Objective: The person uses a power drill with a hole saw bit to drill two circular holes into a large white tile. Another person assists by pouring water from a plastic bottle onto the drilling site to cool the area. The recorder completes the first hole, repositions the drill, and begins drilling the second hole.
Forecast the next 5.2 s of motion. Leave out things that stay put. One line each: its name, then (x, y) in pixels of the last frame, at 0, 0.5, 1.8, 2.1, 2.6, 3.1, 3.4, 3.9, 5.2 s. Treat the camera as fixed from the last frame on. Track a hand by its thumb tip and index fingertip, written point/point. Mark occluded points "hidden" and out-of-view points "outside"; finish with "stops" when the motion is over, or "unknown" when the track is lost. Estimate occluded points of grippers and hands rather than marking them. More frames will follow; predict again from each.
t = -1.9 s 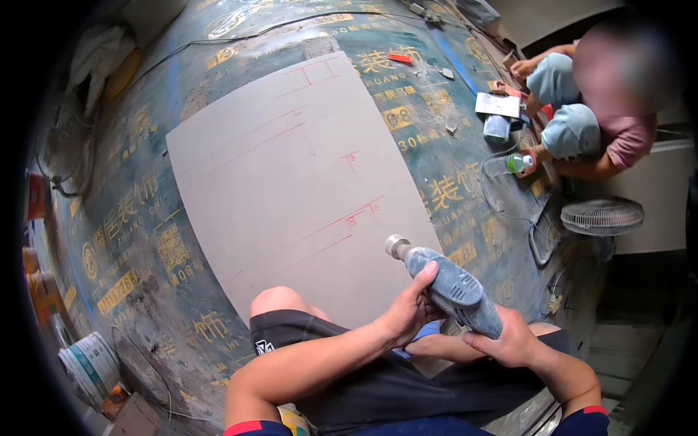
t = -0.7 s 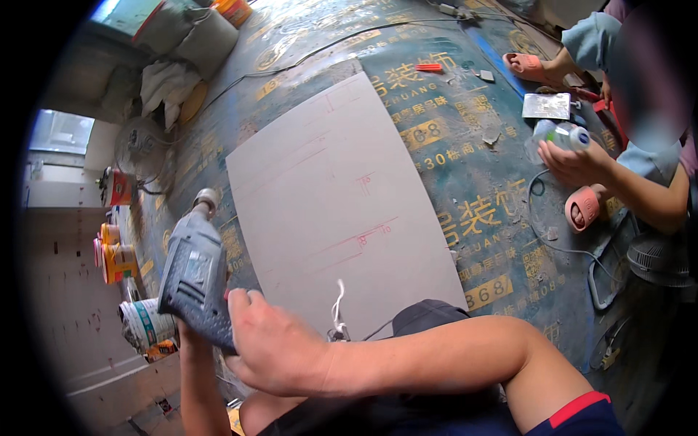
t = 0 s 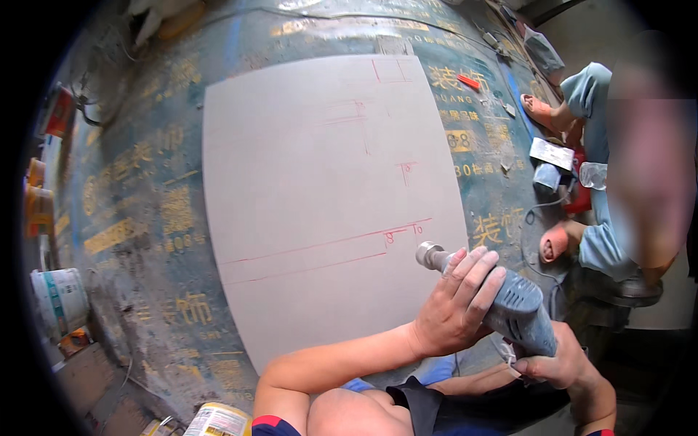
blue-gray power drill with hole saw bit: (499, 299) (469, 298) (450, 270) stops
left hand: (501, 312)/(502, 268) (469, 293)/(464, 267) (449, 270)/(435, 237) (449, 269)/(435, 237) (448, 268)/(435, 235) (451, 268)/(436, 234) (456, 270)/(437, 236) stops
right hand: (518, 367)/(516, 347) (483, 373)/(484, 342) (468, 335)/(475, 316) (468, 334)/(476, 319) (469, 334)/(477, 319) (469, 332)/(478, 320) (470, 330)/(481, 321) (472, 330)/(479, 319) (472, 330)/(479, 325)

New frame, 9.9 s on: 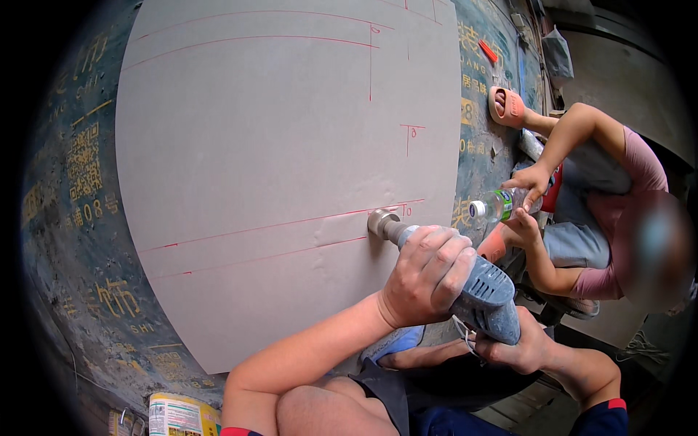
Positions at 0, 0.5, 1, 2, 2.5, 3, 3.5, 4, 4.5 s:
blue-gray power drill with hole saw bit: (466, 277) (463, 279) (460, 282) (458, 284) (465, 270) (470, 270) (463, 282) (453, 289) (461, 274)
left hand: (466, 274)/(472, 253) (466, 274)/(470, 256) (462, 275)/(468, 259) (458, 275)/(459, 258) (468, 268)/(468, 241) (470, 263)/(475, 242) (462, 272)/(470, 262) (452, 277)/(453, 269) (468, 268)/(454, 240)
right hand: (482, 350)/(476, 340) (480, 351)/(476, 343) (478, 353)/(475, 344) (478, 352)/(476, 337) (487, 345)/(484, 332) (494, 340)/(489, 333) (483, 348)/(478, 330) (476, 359)/(472, 331) (486, 349)/(482, 328)

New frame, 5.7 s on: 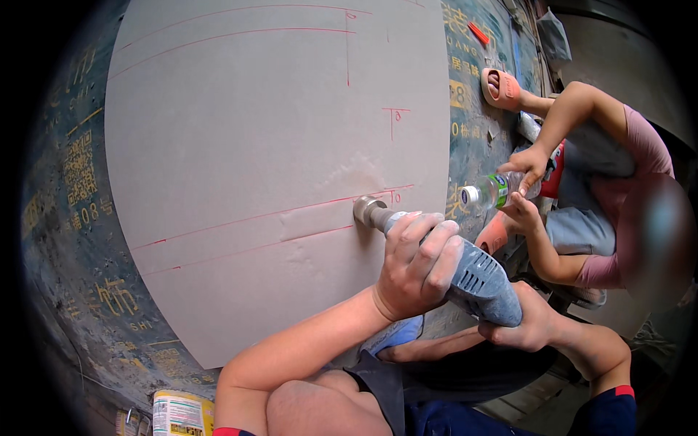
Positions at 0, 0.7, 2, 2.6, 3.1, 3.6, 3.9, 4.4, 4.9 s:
blue-gray power drill with hole saw bit: (456, 265) (441, 278) (455, 255) (467, 244) (462, 256) (445, 274) (439, 279) (440, 272) (459, 247)
left hand: (455, 254)/(458, 242) (442, 268)/(441, 254) (456, 263)/(443, 215) (476, 261)/(467, 207) (460, 251)/(468, 231) (444, 262)/(446, 258) (437, 264)/(434, 260) (443, 260)/(424, 234) (464, 256)/(443, 205)
right hand: (487, 336)/(481, 320) (471, 354)/(466, 327) (485, 339)/(482, 318) (502, 319)/(483, 303) (498, 328)/(490, 317) (478, 345)/(472, 319) (471, 351)/(469, 323) (475, 351)/(473, 323) (491, 326)/(484, 309)

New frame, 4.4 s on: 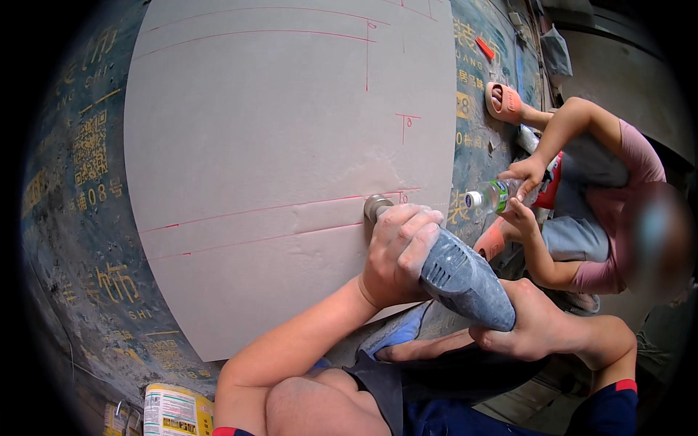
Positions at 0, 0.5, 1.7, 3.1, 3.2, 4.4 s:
blue-gray power drill with hole saw bit: (447, 265) (465, 242) (464, 256) (450, 256) (451, 253) (467, 253)
left hand: (449, 255)/(436, 227) (468, 252)/(452, 202) (461, 246)/(469, 230) (454, 252)/(434, 210) (456, 251)/(436, 208) (463, 245)/(472, 226)
right hand: (479, 340)/(476, 315) (494, 316)/(486, 302) (495, 322)/(484, 307) (482, 329)/(478, 309) (484, 327)/(479, 306) (494, 317)/(483, 303)

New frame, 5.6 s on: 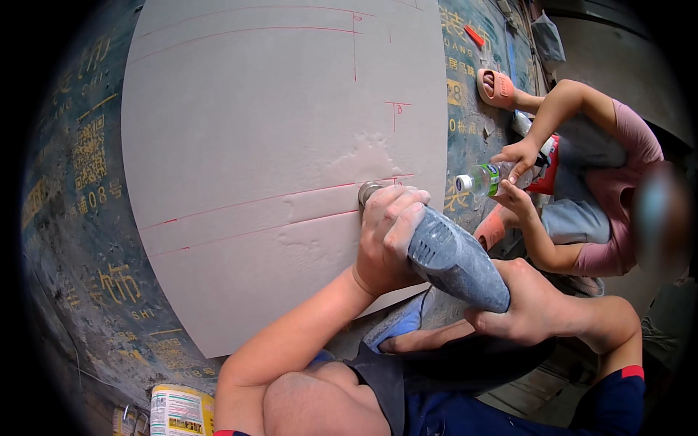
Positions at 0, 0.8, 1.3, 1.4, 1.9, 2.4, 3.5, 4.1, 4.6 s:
blue-gray power drill with hole saw bit: (438, 246) (466, 210) (468, 224) (467, 229) (446, 254) (439, 256) (469, 216) (458, 240) (444, 256)
left hand: (441, 235)/(420, 208) (472, 224)/(450, 167) (470, 232)/(468, 191) (466, 231)/(468, 198) (447, 242)/(450, 229) (440, 243)/(428, 224) (474, 231)/(462, 178) (454, 235)/(463, 217) (442, 245)/(443, 233)
right hand: (474, 320)/(470, 297) (505, 277)/(481, 243) (499, 291)/(480, 277) (496, 295)/(479, 281) (476, 320)/(471, 301) (470, 328)/(465, 303) (511, 285)/(491, 208) (486, 307)/(476, 294) (472, 323)/(468, 308)

